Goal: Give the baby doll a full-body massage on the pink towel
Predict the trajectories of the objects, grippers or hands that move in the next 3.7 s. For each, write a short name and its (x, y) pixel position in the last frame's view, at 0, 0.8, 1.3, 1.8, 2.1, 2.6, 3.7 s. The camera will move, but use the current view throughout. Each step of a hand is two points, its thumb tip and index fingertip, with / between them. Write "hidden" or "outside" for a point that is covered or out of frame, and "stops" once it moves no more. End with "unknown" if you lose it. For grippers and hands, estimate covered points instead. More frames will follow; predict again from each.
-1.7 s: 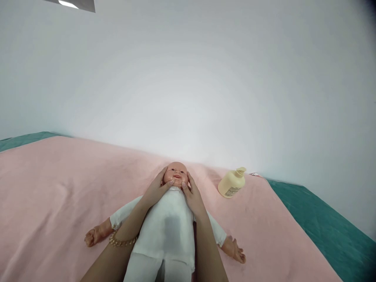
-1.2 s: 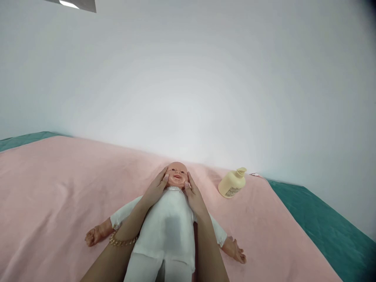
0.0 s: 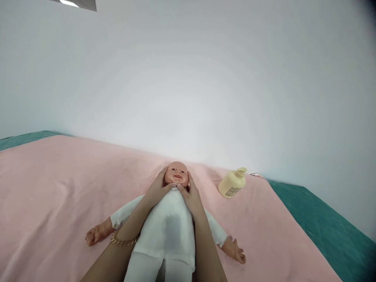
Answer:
left hand: (174, 182)/(168, 167) (168, 174)/(167, 166) (172, 176)/(167, 166) (174, 182)/(167, 167) (174, 181)/(168, 167) (171, 176)/(166, 166) (174, 182)/(166, 167)

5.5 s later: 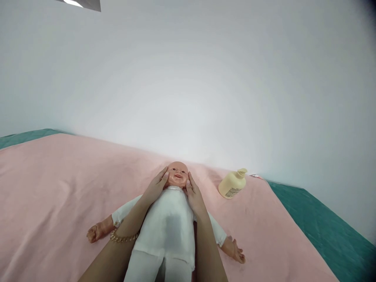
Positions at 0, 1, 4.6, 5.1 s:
baby doll in white outfit: (169, 231) (160, 239) stops
left hand: (168, 172)/(169, 167) (169, 171)/(168, 163) (181, 206)/(177, 185) (143, 188)/(147, 211)
right hand: (188, 179)/(189, 172) (207, 210)/(206, 197) (192, 197)/(170, 180) (165, 242)/(152, 236)

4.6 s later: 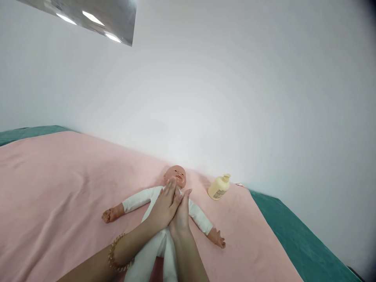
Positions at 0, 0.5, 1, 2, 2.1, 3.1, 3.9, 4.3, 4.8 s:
left hand: (180, 196)/(177, 182) (154, 178)/(155, 197) (176, 211)/(171, 231) (158, 192)/(160, 186) (157, 192)/(160, 185) (159, 192)/(162, 186) (173, 219)/(180, 208) (165, 200)/(170, 191) (160, 195)/(164, 187)
right hand: (190, 187)/(172, 176) (170, 216)/(158, 215) (176, 202)/(177, 191) (181, 209)/(173, 206) unknown

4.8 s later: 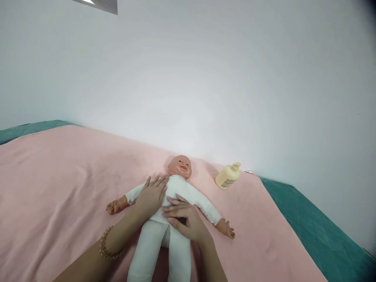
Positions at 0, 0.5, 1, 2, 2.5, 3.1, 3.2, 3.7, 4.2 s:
left hand: (164, 187)/(169, 179) (165, 188)/(169, 179) (179, 211)/(186, 214) (162, 186)/(166, 178) stops
right hand: (168, 219)/(159, 217) (180, 197)/(179, 184) (189, 194)/(187, 186) (185, 202)/(173, 192) (171, 211)/(165, 197) (178, 197)/(180, 183) (179, 197)/(182, 184) (183, 195)/(187, 186) (182, 195)/(187, 185)

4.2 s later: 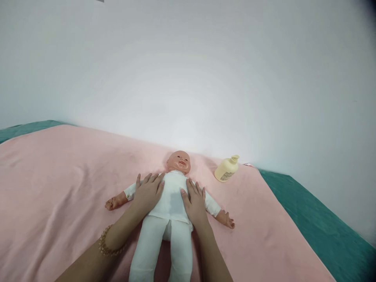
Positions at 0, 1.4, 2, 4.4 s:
left hand: (162, 182)/(164, 174) (120, 190)/(118, 187) (152, 184)/(148, 174) (121, 178)/(117, 171)
right hand: (182, 190)/(187, 180) (224, 214)/(224, 206) (203, 194)/(206, 177) (235, 202)/(237, 200)

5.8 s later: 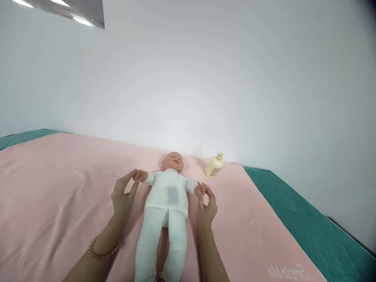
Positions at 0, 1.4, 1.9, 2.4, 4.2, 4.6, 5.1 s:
left hand: (136, 180)/(135, 172) (134, 176)/(128, 164) (160, 196)/(163, 187) (164, 202)/(169, 197) (121, 176)/(119, 172) (147, 185)/(147, 177) (162, 198)/(169, 195)
right hand: (202, 192)/(204, 185) (210, 190)/(218, 185) (181, 201)/(180, 192) (177, 201)/(172, 196) (216, 191)/(221, 189) (195, 194)/(197, 186) (179, 201)/(175, 194)

